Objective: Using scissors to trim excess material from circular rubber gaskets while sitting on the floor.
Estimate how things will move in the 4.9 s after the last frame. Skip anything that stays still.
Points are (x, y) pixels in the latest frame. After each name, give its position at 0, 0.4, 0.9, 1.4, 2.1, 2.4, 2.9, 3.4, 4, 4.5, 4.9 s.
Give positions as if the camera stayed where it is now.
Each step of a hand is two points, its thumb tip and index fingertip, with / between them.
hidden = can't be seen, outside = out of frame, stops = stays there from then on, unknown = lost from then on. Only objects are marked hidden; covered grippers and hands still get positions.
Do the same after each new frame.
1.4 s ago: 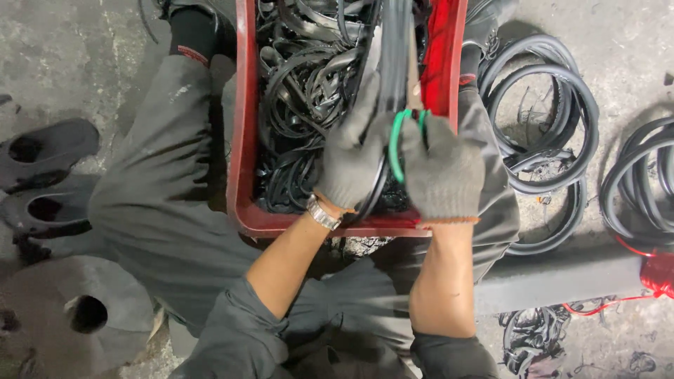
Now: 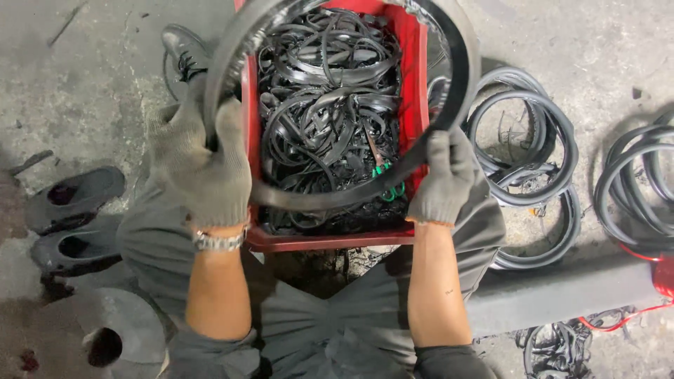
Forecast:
black rubber ring gasket: (342, 89) (399, 118) (341, 127) (296, 125) (309, 110) (337, 119) (346, 119) (346, 119) (340, 127) stops
green-handled scissors: (382, 168) (382, 168) (382, 168) (384, 161) (379, 167) (376, 178) (400, 199) (384, 225) (374, 221) (377, 227) (376, 229)
left hand: (237, 106)/(212, 87) (293, 138)/(300, 134) (178, 129)/(226, 157) (184, 117)/(248, 132) (262, 79)/(279, 39) (325, 79)/(341, 80) (333, 123)/(359, 121) (331, 125)/(352, 117) (324, 121)/(349, 112) (326, 128)/(339, 119) (327, 124)/(354, 117)
right hand: (435, 136)/(430, 132) (466, 139)/(450, 129) (490, 136)/(474, 185) (388, 161)/(395, 163) (382, 183)/(395, 176) (375, 191)/(372, 193) (385, 226)/(399, 204) (373, 244)/(394, 225) (364, 236)/(386, 217) (372, 240)/(387, 223) (370, 241)/(386, 225)

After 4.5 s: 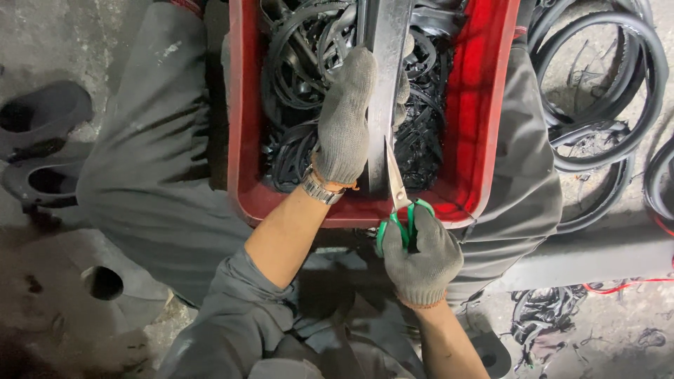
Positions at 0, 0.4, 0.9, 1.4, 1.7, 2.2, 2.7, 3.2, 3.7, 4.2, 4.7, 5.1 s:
black rubber ring gasket: (384, 74) (386, 76) (388, 76) (387, 75) (391, 70) (386, 71) (394, 73) (403, 81) (391, 71) (387, 69) (399, 75) (426, 61)
green-handled scissors: (401, 204) (401, 207) (404, 204) (398, 190) (405, 174) (395, 193) (415, 145) (414, 177) (406, 187) (411, 137) (415, 169) (418, 197)
left hand: (361, 70)/(380, 54) (367, 66)/(404, 58) (371, 69)/(406, 62) (370, 75)/(407, 72) (379, 86)/(399, 86) (374, 77)/(407, 75) (378, 92)/(417, 93) (397, 60)/(412, 34) (385, 62)/(389, 34) (380, 58)/(395, 43) outside (425, 20)/outside
right hand: (394, 220)/(416, 204) (392, 223)/(416, 208) (396, 222)/(418, 207) (384, 208)/(413, 193) (391, 191)/(413, 183) (384, 211)/(410, 200) (401, 161)/(419, 157) (409, 192)/(422, 171) (393, 205)/(418, 197) (397, 156)/(420, 163) (413, 186)/(414, 176) (412, 216)/(423, 202)

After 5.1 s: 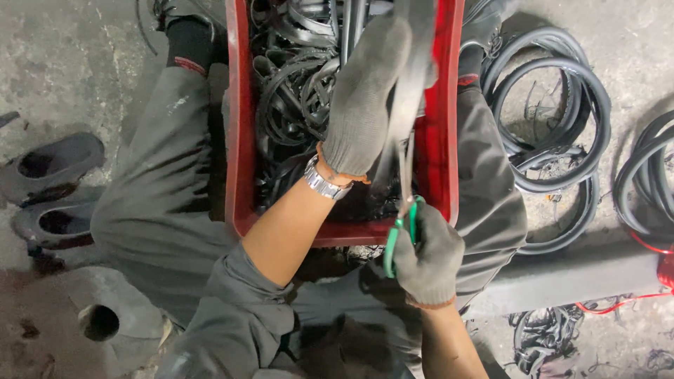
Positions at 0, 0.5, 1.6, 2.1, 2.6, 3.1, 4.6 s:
black rubber ring gasket: (400, 84) (380, 86) (384, 92) stops
green-handled scissors: (405, 207) (392, 186) (405, 209) (399, 203) (399, 202) (400, 187) (414, 146)
left hand: (395, 50)/(406, 25) (363, 60)/(392, 39) (367, 83)/(393, 74) (369, 91)/(391, 78) (370, 97)/(381, 81) (377, 94)/(391, 81) (384, 105)/(394, 107)
right hand: (401, 225)/(410, 211) (380, 203)/(408, 189) (400, 226)/(408, 216) (390, 218)/(409, 207) (389, 219)/(404, 208) (388, 201)/(411, 196) (400, 164)/(420, 172)

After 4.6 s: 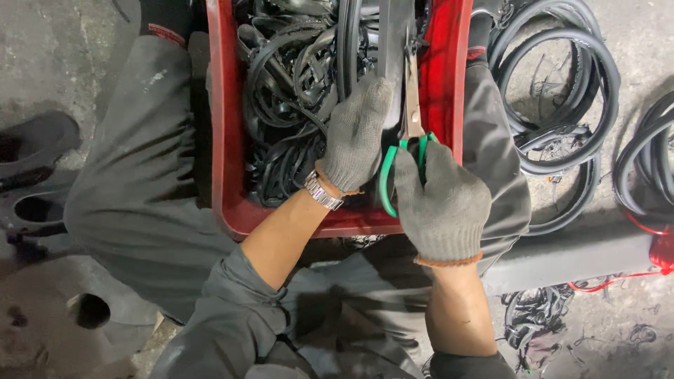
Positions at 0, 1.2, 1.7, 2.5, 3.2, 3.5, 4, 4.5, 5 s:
black rubber ring gasket: (381, 74) (370, 64) (384, 72) (377, 78) (378, 76) (374, 76) (364, 85) (372, 86) (364, 78)
green-handled scissors: (413, 133) (407, 202) (401, 198) (395, 189) (394, 169) (396, 151) (429, 160) (412, 205) (390, 200)
left hand: (381, 90)/(391, 92) (358, 52)/(393, 34) (372, 67)/(382, 42) (366, 87)/(367, 54) (371, 78)/(380, 58) (369, 75)/(382, 72) (342, 62)/(378, 48) (356, 105)/(384, 66) (341, 10)/(390, 20)
right hand: (397, 152)/(418, 160) (402, 220)/(406, 206) (389, 215)/(411, 206) (385, 203)/(403, 198) (380, 186)/(401, 190) (385, 170)/(401, 173) (445, 158)/(408, 175) (404, 225)/(406, 214) (383, 223)/(403, 209)

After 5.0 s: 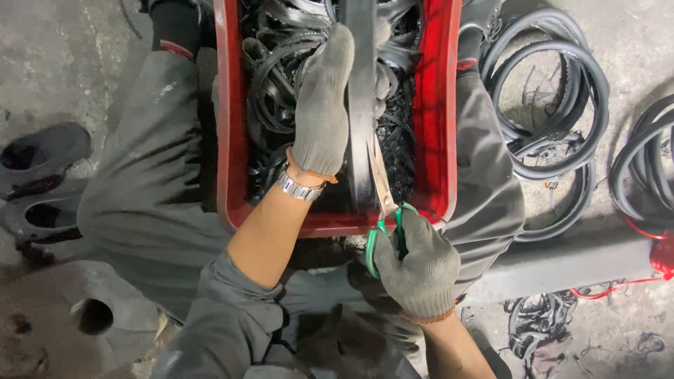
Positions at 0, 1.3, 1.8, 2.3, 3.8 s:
black rubber ring gasket: (360, 89) (382, 88) (378, 90) (368, 90) (385, 97)
green-handled scissors: (386, 207) (390, 198) (392, 191) (383, 197) (410, 160)
left hand: (337, 27)/(384, 35) (370, 87)/(389, 95) (360, 87)/(387, 105) (352, 101)/(361, 81) (375, 106)/(394, 108)
right hand: (380, 230)/(399, 217) (378, 212)/(398, 206) (383, 203)/(399, 199) (371, 213)/(387, 207) (409, 172)/(409, 172)

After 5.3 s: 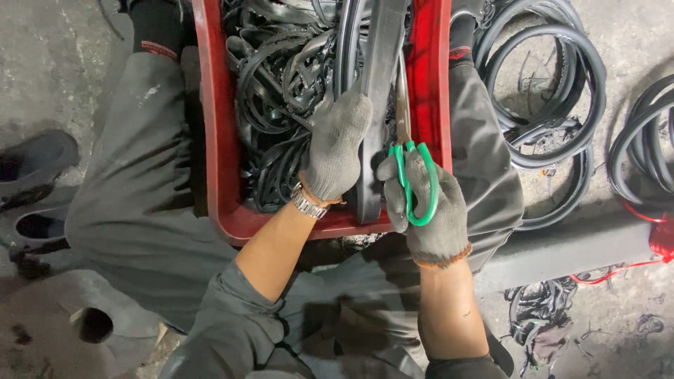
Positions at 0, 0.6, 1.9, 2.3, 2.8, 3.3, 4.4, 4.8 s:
black rubber ring gasket: (373, 89) (373, 86) (364, 76) (378, 77) (374, 76) (380, 56) (370, 59) (369, 60)
green-handled scissors: (409, 147) (393, 185) (385, 148) (406, 110) (396, 126) (398, 179) (376, 161) (381, 140)
left hand: (367, 108)/(376, 106) (366, 104)/(375, 102) (358, 93)/(365, 111) (371, 113)/(383, 119) outside (383, 30)/(396, 9) (353, 39)/(382, 28) (354, 48)/(378, 36)
right hand: (419, 154)/(385, 173) (388, 204)/(402, 195) (376, 166)/(392, 181) (399, 121)/(412, 148) (396, 137)/(397, 136) (396, 196)/(392, 194) (363, 179)/(389, 163) (368, 157)/(389, 149)

